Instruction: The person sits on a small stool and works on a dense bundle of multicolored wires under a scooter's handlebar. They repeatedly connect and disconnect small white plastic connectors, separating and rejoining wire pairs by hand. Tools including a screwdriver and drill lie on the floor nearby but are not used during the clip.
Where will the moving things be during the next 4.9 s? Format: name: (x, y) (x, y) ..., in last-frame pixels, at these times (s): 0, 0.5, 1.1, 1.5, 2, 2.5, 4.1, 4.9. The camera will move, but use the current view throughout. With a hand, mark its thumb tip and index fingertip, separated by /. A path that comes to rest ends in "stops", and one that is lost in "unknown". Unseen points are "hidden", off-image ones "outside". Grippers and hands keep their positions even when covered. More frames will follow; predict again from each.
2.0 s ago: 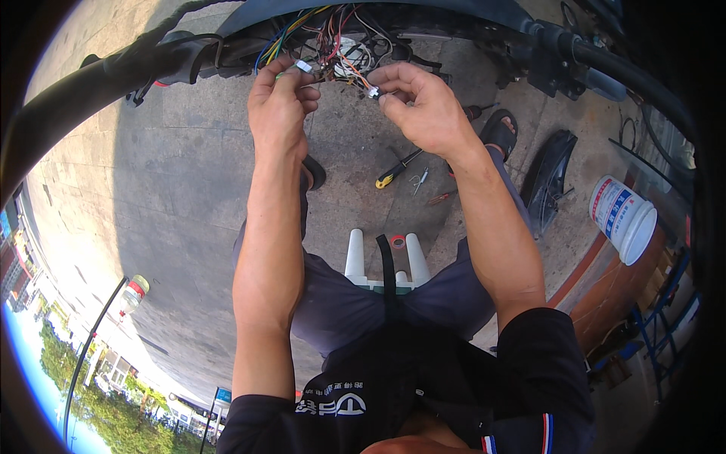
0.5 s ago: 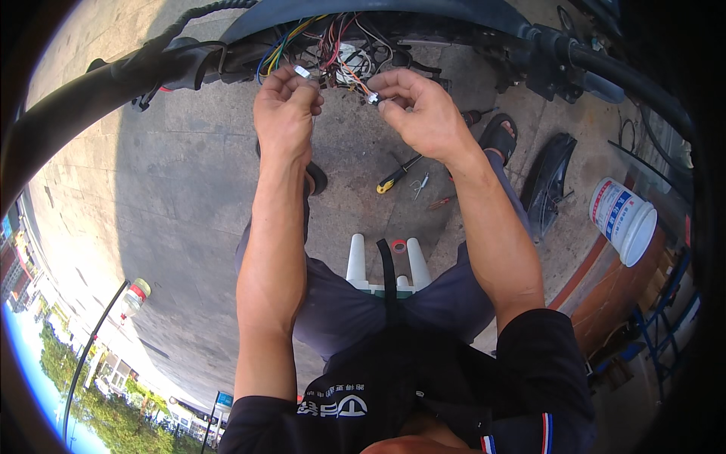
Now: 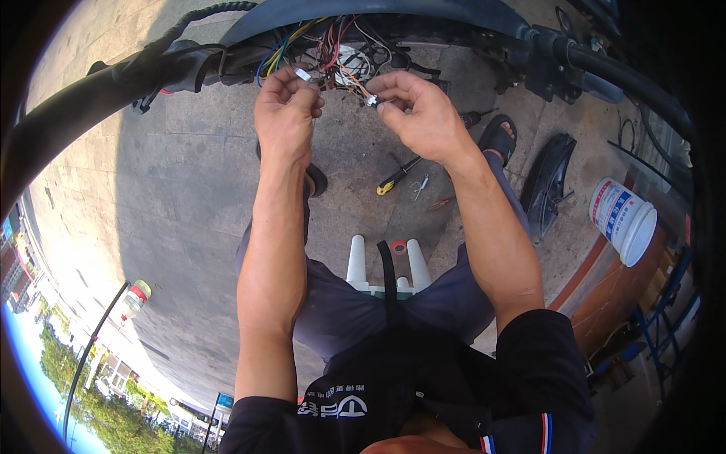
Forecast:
white and black connector with orange wires: (372, 101) (372, 101) (370, 103) (372, 102) (367, 106) (371, 103) (383, 91) (382, 93)
left hand: (314, 85)/(302, 72) (315, 84)/(303, 73) (314, 83)/(300, 70) (314, 83)/(302, 71) (308, 80)/(296, 72) (309, 78)/(294, 72) (310, 76)/(292, 68) (304, 72)/(290, 68)

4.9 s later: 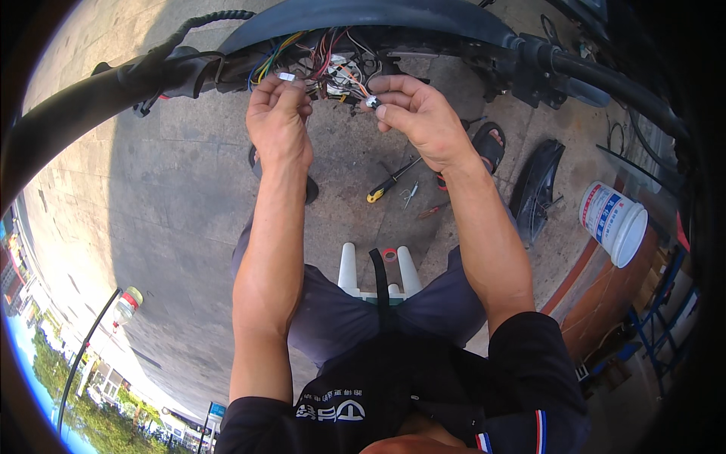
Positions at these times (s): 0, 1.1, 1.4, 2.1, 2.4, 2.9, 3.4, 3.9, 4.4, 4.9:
small white wire connector: (287, 77) (297, 81) (297, 83) (298, 85) (300, 87) (303, 87) (305, 81) stops
left hand: (298, 81)/(284, 77) (310, 89)/(292, 79) (312, 90)/(292, 79) (310, 92)/(294, 83) (310, 93)/(297, 85) (312, 95)/(300, 85) (303, 88)/(305, 80) stops

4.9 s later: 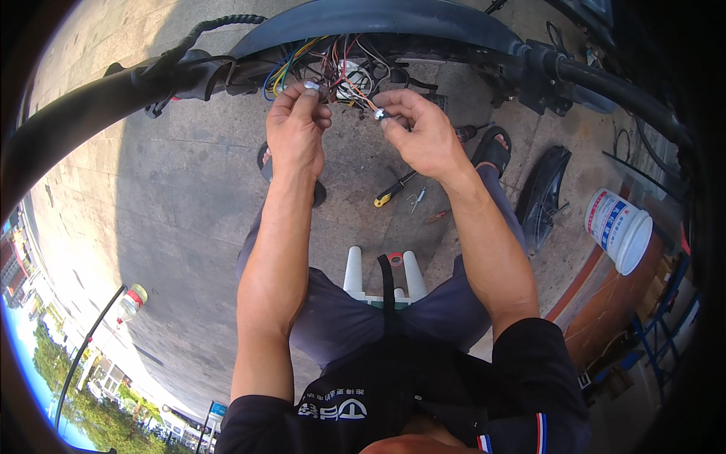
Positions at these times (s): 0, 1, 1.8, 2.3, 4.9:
left hand: (310, 89)/(311, 87) (302, 90)/(297, 87) stops

